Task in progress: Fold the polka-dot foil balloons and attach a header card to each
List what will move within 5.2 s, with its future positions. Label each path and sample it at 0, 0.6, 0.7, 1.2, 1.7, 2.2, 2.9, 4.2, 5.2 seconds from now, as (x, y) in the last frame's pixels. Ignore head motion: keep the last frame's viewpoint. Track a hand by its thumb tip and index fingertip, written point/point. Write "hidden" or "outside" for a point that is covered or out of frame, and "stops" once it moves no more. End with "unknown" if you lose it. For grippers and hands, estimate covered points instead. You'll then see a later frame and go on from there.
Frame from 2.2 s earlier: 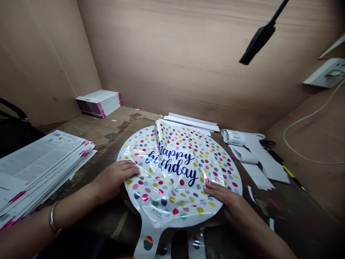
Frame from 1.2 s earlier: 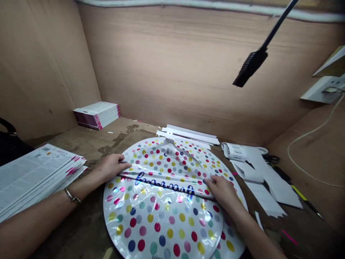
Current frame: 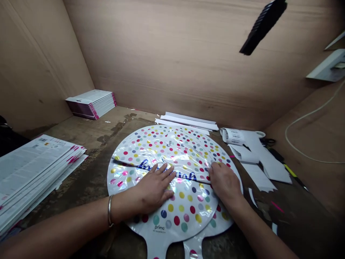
polka-dot happy birthday foil balloon: (168, 156) (169, 156) (170, 155) (170, 155) (185, 179) (168, 197) (167, 157) (170, 162) (156, 162)
left hand: (173, 192)/(178, 173) (172, 196)/(176, 175) (157, 190)/(159, 170) (161, 179)/(167, 171) (163, 190)/(169, 187) (141, 204)/(147, 195) (136, 163)/(138, 164) (157, 172)/(161, 158) (132, 156)/(126, 143)
right hand: (205, 169)/(205, 167) (205, 186)/(201, 170) (191, 187)/(185, 174) (198, 185)/(189, 171) (181, 239)/(171, 224) (196, 202)/(186, 182) (191, 164)/(193, 173) (195, 159)/(197, 160) (168, 183)/(170, 165)

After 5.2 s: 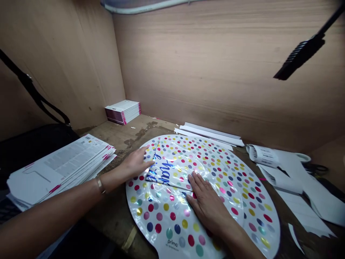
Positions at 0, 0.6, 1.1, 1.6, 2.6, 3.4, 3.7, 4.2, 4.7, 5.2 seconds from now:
polka-dot happy birthday foil balloon: (175, 171) (184, 171) (196, 168) (182, 196) (183, 184) (180, 183) (188, 185) (195, 184) (194, 192) (183, 205)
left hand: (153, 162)/(148, 149) (168, 156)/(167, 155) (167, 164)/(174, 162) (155, 190)/(161, 193) (158, 181)/(155, 187) (161, 176)/(167, 168) (181, 187)/(182, 170) (180, 187)/(180, 169) (180, 191)/(183, 171) (168, 197)/(176, 198)
right hand: (187, 195)/(189, 177) (204, 171)/(207, 158) (224, 184)/(215, 176) (213, 221)/(198, 212) (207, 194)/(205, 200) (199, 186)/(201, 190) (197, 186)/(196, 180) (220, 185)/(217, 175) (191, 176)/(194, 176) (203, 216)/(186, 193)

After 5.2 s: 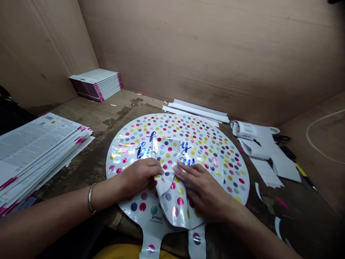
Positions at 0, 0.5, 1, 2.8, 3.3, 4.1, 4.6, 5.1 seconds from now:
polka-dot happy birthday foil balloon: (171, 180) (174, 163) (170, 161) hidden hidden (220, 188) (220, 185) (186, 176)
white printed header card sleeve: (33, 144) (33, 144) (33, 144) (33, 144) (12, 149) (159, 174) (171, 172) (165, 168)
left hand: (156, 175)/(165, 174) (154, 172)/(153, 176) (154, 164)/(156, 162) (124, 158)/(124, 141) outside (155, 182)/(159, 162) (165, 198)/(177, 158) (164, 202)/(173, 152)
right hand: (190, 187)/(175, 169) (187, 178)/(179, 179) (182, 167)/(178, 165) unknown

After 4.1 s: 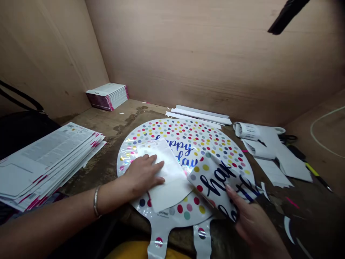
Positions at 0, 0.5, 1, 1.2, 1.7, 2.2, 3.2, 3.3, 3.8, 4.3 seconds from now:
polka-dot happy birthday foil balloon: (222, 186) (223, 183) (190, 174) (188, 174) (202, 182) hidden hidden hidden hidden hidden
white printed header card sleeve: (164, 175) (175, 172) (170, 169) (168, 169) (176, 175) (177, 181) (176, 174) (178, 175) stops
left hand: (161, 180)/(164, 163) (170, 195)/(180, 158) (170, 199)/(177, 153) (171, 198)/(179, 153) (172, 197)/(184, 156) (174, 207)/(190, 161) (165, 189)/(172, 177) (166, 186)/(172, 175) stops
right hand: (225, 183)/(227, 175) (223, 178)/(226, 169) (192, 167)/(192, 164) (196, 168)/(194, 164) (206, 174)/(206, 171) (194, 180)/(192, 185) (179, 182)/(176, 184) (176, 182)/(171, 183) (176, 184)/(171, 185) (177, 185)/(169, 184)

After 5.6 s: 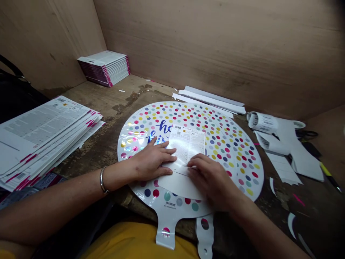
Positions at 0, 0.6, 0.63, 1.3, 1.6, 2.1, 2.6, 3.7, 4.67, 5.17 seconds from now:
white printed header card sleeve: (185, 163) (185, 163) (185, 163) (187, 161) (184, 160) (187, 155) (188, 153) (196, 156) (172, 143) (98, 51)
left hand: (171, 172)/(178, 161) (170, 172)/(179, 161) (170, 172)/(179, 160) (171, 171)/(179, 160) (176, 200)/(181, 176) (175, 174)/(172, 176) (174, 172)/(175, 146) (199, 178)/(197, 167) (167, 152)/(176, 142) (103, 62)/(100, 58)
right hand: (194, 169)/(190, 170) (199, 169)/(198, 173) (202, 168)/(200, 172) (235, 207)/(230, 192) (190, 195)/(189, 178) (197, 180)/(197, 185) (200, 169)/(209, 173) (216, 195)/(213, 187) unknown

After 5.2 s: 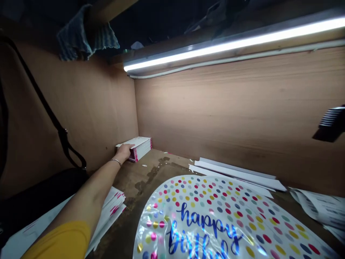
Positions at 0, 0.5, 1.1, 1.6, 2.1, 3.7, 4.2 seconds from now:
polka-dot happy birthday foil balloon: (205, 241) (205, 241) (205, 241) (207, 258) (208, 251) hidden (254, 236)
left hand: (136, 148)/(135, 145) (156, 171)/(157, 165) outside outside outside (193, 248)/(191, 215) (207, 232)/(184, 189)

